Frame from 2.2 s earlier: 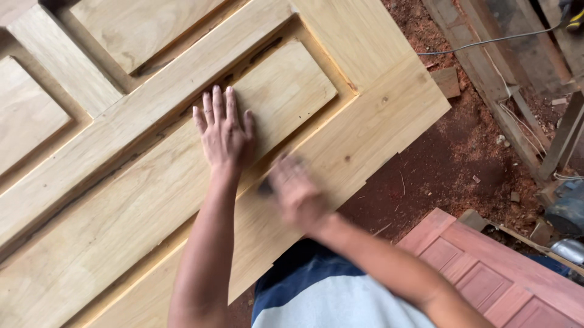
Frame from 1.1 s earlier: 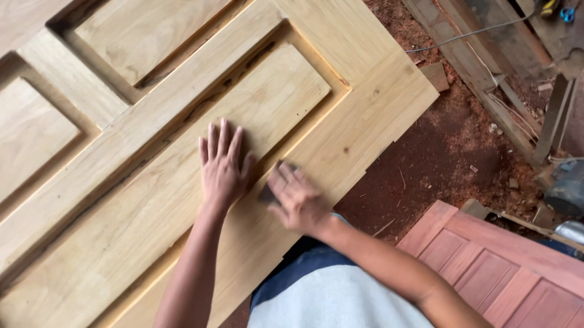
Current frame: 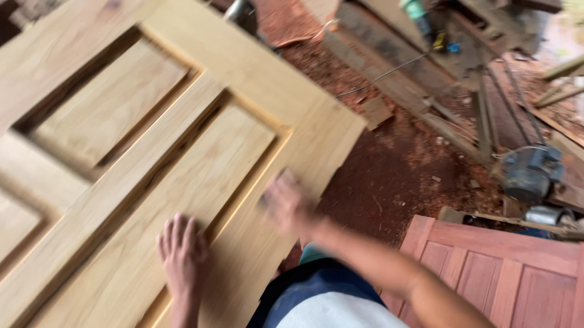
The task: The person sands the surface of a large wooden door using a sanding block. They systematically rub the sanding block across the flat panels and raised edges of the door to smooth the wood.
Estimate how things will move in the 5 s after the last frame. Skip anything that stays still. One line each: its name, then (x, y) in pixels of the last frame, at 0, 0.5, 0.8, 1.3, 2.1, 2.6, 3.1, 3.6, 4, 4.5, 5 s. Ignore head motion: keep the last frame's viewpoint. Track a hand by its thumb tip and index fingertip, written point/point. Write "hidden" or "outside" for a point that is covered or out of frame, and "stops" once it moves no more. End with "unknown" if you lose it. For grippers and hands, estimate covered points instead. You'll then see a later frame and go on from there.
dark sanding block: (274, 190) (307, 193) (319, 195) (356, 143) (335, 174) (346, 151) (353, 144) (371, 116) (350, 144) (368, 124) (356, 119)
left hand: (202, 235)/(195, 220) (228, 211)/(208, 201) (243, 185)/(222, 176) (240, 159)/(218, 149) (243, 145)/(218, 136) stops
right hand: (272, 206)/(273, 184) (315, 209)/(301, 183) (329, 211)/(317, 183) (365, 158)/(358, 149) (347, 185)/(333, 170) (350, 164)/(341, 154) (358, 153)/(353, 141) (366, 122)/(364, 125) (362, 150)/(355, 134) (366, 139)/(362, 129) (355, 139)/(349, 127)

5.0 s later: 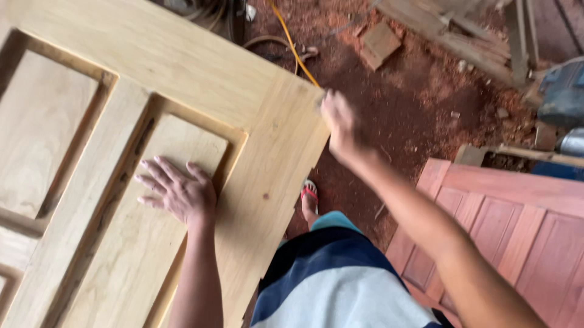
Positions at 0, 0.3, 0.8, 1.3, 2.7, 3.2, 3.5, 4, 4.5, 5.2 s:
dark sanding block: (325, 101) (322, 97) (301, 138) (298, 130) (318, 142) (313, 157) (313, 162) (318, 113) (311, 141) (316, 130)
left hand: (191, 168)/(157, 161) (192, 169)/(159, 162) (190, 166)/(158, 160) (189, 165)/(156, 159) (326, 161)/(321, 135) (316, 174)/(315, 149) (315, 176)/(314, 153) (322, 134)/(318, 114) (309, 142)/(312, 125) (321, 139)/(319, 118)
right hand: (326, 128)/(318, 113) (322, 120)/(313, 107) (310, 159)/(295, 146) (310, 136)/(299, 121) (511, 325)/(452, 324) unknown

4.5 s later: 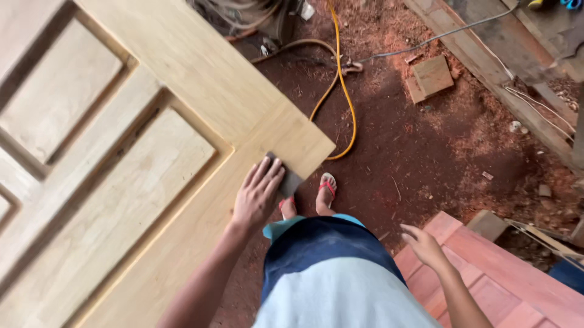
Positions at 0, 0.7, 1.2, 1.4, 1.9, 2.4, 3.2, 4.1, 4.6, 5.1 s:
dark sanding block: (282, 175) (292, 165) (300, 146) (292, 143) (286, 138) (256, 182) (266, 196) (285, 158) (211, 193) (221, 208)
left hand: (280, 176)/(288, 160) (295, 175)/(298, 154) (294, 158)/(302, 141) (289, 163)/(295, 144) (288, 154)/(288, 132) (261, 186)/(260, 165) (276, 203)/(273, 180) (188, 228)/(173, 220) (163, 233)/(162, 234) (161, 234)/(160, 236)
right hand: (400, 232)/(396, 222) (401, 219)/(398, 213) (398, 226)/(395, 219) (397, 221)/(394, 215) (393, 223)/(391, 217) (392, 217)/(390, 211) (382, 222)/(379, 217) (275, 186)/(266, 162) (215, 217)/(205, 196) (224, 233)/(208, 214)

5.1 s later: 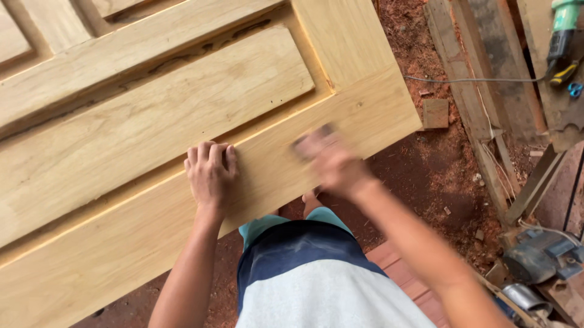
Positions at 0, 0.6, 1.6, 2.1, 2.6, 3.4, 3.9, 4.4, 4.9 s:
dark sanding block: (315, 141) (302, 158) (319, 138) (369, 147) (351, 161) (355, 168) (280, 206) (273, 197) (313, 175)
left hand: (231, 147)/(226, 151) (231, 147)/(226, 151) (230, 147)/(225, 151) (230, 146)/(224, 150) (229, 148)/(223, 151) (203, 175)/(180, 165) (199, 176)/(180, 167) stops
right hand: (304, 169)/(300, 143) (297, 187)/(297, 157) (316, 159)/(309, 138) (341, 178)/(356, 150) (358, 170)/(357, 167) (349, 185)/(333, 181) (284, 217)/(274, 215) (285, 205)/(270, 198) (323, 184)/(310, 180)

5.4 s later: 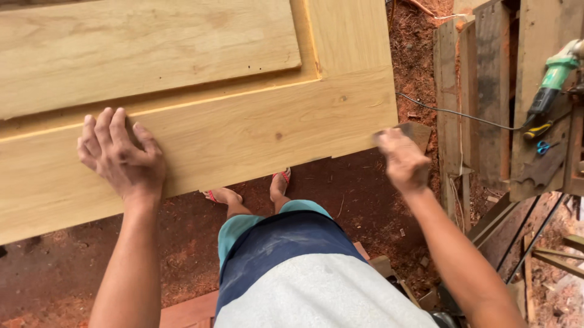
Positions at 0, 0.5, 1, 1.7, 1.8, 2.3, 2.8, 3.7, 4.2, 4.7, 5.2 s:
dark sanding block: (392, 136) (311, 146) (213, 173) (357, 142) (258, 155) (252, 157) (381, 91) (253, 154) (334, 112) (382, 87) (357, 106)
left hand: (137, 127)/(123, 112) (139, 128)/(124, 112) (139, 128)/(122, 111) (138, 129)/(122, 112) (139, 129)/(123, 112) (139, 125)/(123, 109) (135, 127)/(122, 112) (280, 175)/(283, 151) (338, 138)/(360, 121) (380, 115)/(395, 103) (365, 136)/(381, 114)
right hand: (374, 147)/(365, 144) (306, 168)/(304, 152) (217, 215)/(210, 178) (318, 174)/(330, 145) (244, 201)/(251, 159) (254, 189)/(253, 152) (342, 119)/(349, 100) (377, 195)/(375, 189) (367, 223)/(363, 219) (345, 242)/(340, 242) (358, 234)/(355, 230)

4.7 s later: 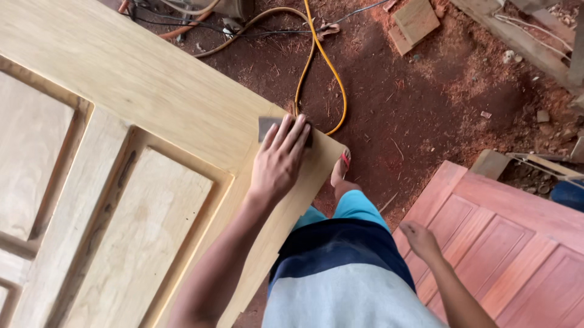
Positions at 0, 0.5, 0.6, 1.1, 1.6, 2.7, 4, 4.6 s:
dark sanding block: (284, 132) (277, 172) (292, 134) (286, 182) (318, 147) (281, 138) (285, 166) (253, 176)
left hand: (305, 153)/(308, 132) (309, 181)/(303, 156) (318, 161)/(315, 132) (314, 192)/(314, 166) (335, 172)/(341, 151) (305, 160)/(294, 133) (321, 180)/(298, 157) (289, 182)/(257, 167)
right hand: (402, 222)/(401, 220) (408, 206)/(405, 201) (405, 207)/(402, 203) (405, 207)/(403, 203) (393, 207)/(393, 203) (392, 206)/(392, 200) (375, 180)/(371, 175) (385, 178)/(381, 173)

